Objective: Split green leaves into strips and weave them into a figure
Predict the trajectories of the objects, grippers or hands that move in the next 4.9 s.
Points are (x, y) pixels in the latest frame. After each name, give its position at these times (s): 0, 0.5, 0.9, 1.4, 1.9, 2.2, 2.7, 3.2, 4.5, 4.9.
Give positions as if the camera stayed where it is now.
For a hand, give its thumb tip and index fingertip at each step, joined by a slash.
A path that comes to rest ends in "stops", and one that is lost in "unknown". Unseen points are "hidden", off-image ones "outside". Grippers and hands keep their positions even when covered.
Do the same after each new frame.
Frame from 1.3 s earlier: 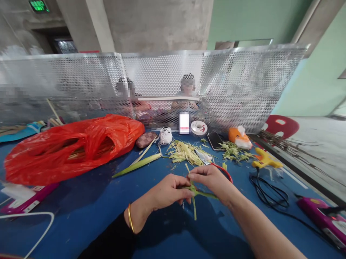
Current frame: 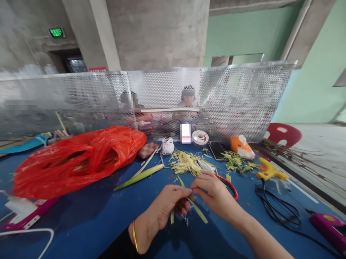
woven green leaf-strip figure: (188, 194) (191, 183) (187, 155) (184, 150) (182, 150) (182, 150) (192, 156) (192, 159) (193, 168) (194, 159)
left hand: (192, 188)/(192, 200) (197, 178)/(192, 189) (188, 149)/(188, 159) (188, 151)/(191, 151) (186, 148)/(187, 150) (186, 150)/(186, 152) (193, 158)/(189, 168) (194, 158)/(192, 169) (199, 176)/(189, 185) (195, 157)/(196, 168)
right hand: (193, 185)/(193, 196) (199, 170)/(197, 180) (198, 146)/(194, 145) (182, 159)/(181, 162) (183, 161)/(186, 168) (186, 159)/(187, 166) (191, 152)/(194, 160) (194, 151)/(203, 164) (190, 158)/(192, 163) (203, 144)/(199, 146)

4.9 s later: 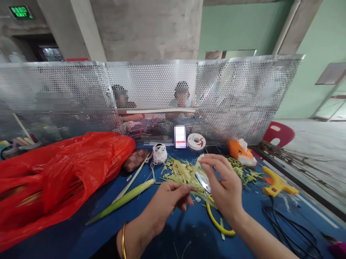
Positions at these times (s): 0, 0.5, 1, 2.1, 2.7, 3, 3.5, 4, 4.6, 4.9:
woven green leaf-strip figure: (193, 187) (189, 185) (179, 171) (182, 179) (181, 181) (181, 180) (181, 179) (197, 203) (199, 206) (191, 189)
left hand: (195, 185)/(196, 197) (197, 188)/(192, 203) (184, 176)/(187, 172) (186, 180)/(189, 182) (193, 186)/(189, 184) (192, 183)/(187, 193) (188, 179)/(187, 189) (203, 203)/(203, 221) (202, 200)/(200, 225) (193, 186)/(196, 197)
right hand: (204, 165)/(199, 168) (186, 180)/(188, 185) (202, 163)/(200, 172) (177, 197)/(175, 212) (191, 182)/(192, 192) (195, 186)/(199, 201) (193, 189)/(198, 206) (190, 189)/(193, 197) (193, 180)/(196, 188) (203, 164)/(208, 177)

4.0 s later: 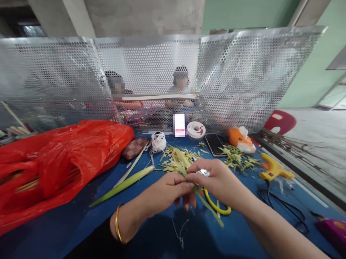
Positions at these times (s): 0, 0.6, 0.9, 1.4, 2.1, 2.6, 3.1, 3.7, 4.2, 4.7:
woven green leaf-strip figure: (195, 187) (197, 189) (189, 174) (189, 177) (193, 185) (189, 170) (183, 170) (181, 167) (187, 177) (180, 171)
left hand: (201, 187)/(200, 203) (200, 184)/(197, 207) (191, 171)/(194, 182) (193, 172)/(197, 183) (202, 185)/(202, 199) (192, 169)/(198, 177) (183, 160)/(192, 173) (189, 167)/(188, 173) (189, 192)/(193, 204) (191, 188)/(190, 201)
right hand: (188, 174)/(191, 181) (192, 166)/(194, 174) (202, 150)/(206, 163) (186, 165)/(192, 172) (186, 165)/(189, 170) (191, 158)/(193, 165) (190, 161)/(190, 173) (189, 170)/(194, 183) (186, 172)/(194, 182) (187, 170)/(184, 176)

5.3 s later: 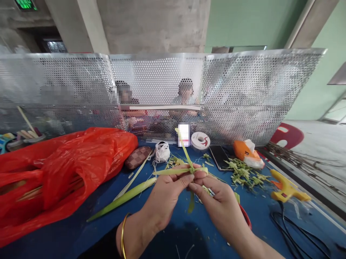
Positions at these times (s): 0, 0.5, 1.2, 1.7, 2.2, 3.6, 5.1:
woven green leaf-strip figure: (192, 170) (192, 170) (191, 175) (196, 176) (192, 175) (189, 175) (190, 170)
left hand: (197, 175)/(200, 167) (196, 173)/(196, 164) (197, 176)/(196, 171) (198, 180)/(200, 172) (197, 175)/(195, 174) (197, 176)/(191, 176) (193, 171)/(193, 165)
right hand: (190, 182)/(191, 194) (193, 184)/(201, 203) (191, 196)/(196, 216) (202, 175)/(194, 175) (203, 176)/(197, 186) (195, 179)/(198, 195) (197, 184)/(194, 190)

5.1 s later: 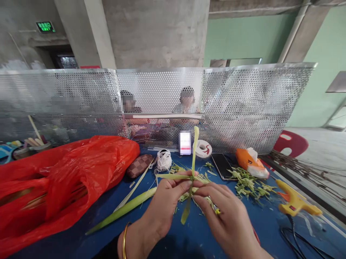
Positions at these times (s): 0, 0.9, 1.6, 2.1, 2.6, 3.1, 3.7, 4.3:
woven green leaf-strip figure: (192, 179) (189, 179) (200, 186) (199, 186) (198, 175) (194, 182) (194, 185) (193, 181)
left hand: (196, 180)/(196, 174) (195, 181)/(194, 178) (206, 189)/(202, 192) (203, 188)/(202, 187) (189, 182)/(199, 170) (191, 182)/(197, 181) (198, 184)/(195, 186) (197, 182)/(194, 179)
right hand: (201, 194)/(197, 201) (205, 192)/(208, 201) (202, 181)/(200, 186) (216, 172)/(211, 172) (202, 181)/(204, 192) (203, 187)/(205, 200) (200, 193)/(201, 205) (196, 185)/(192, 185)

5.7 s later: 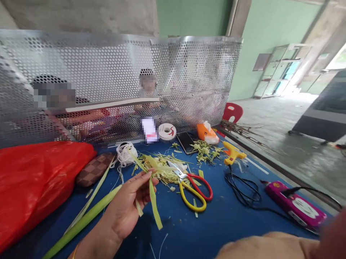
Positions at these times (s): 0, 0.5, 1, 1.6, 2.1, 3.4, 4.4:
woven green leaf-strip figure: (150, 175) (151, 175) (146, 171) (143, 175) (151, 180) (149, 173) (143, 173)
left hand: (153, 176)/(155, 171) (154, 177)/(156, 173) (148, 171)/(151, 167) (147, 171)/(149, 169) (152, 171)/(156, 175) (152, 174)/(155, 167) (147, 171)/(149, 168)

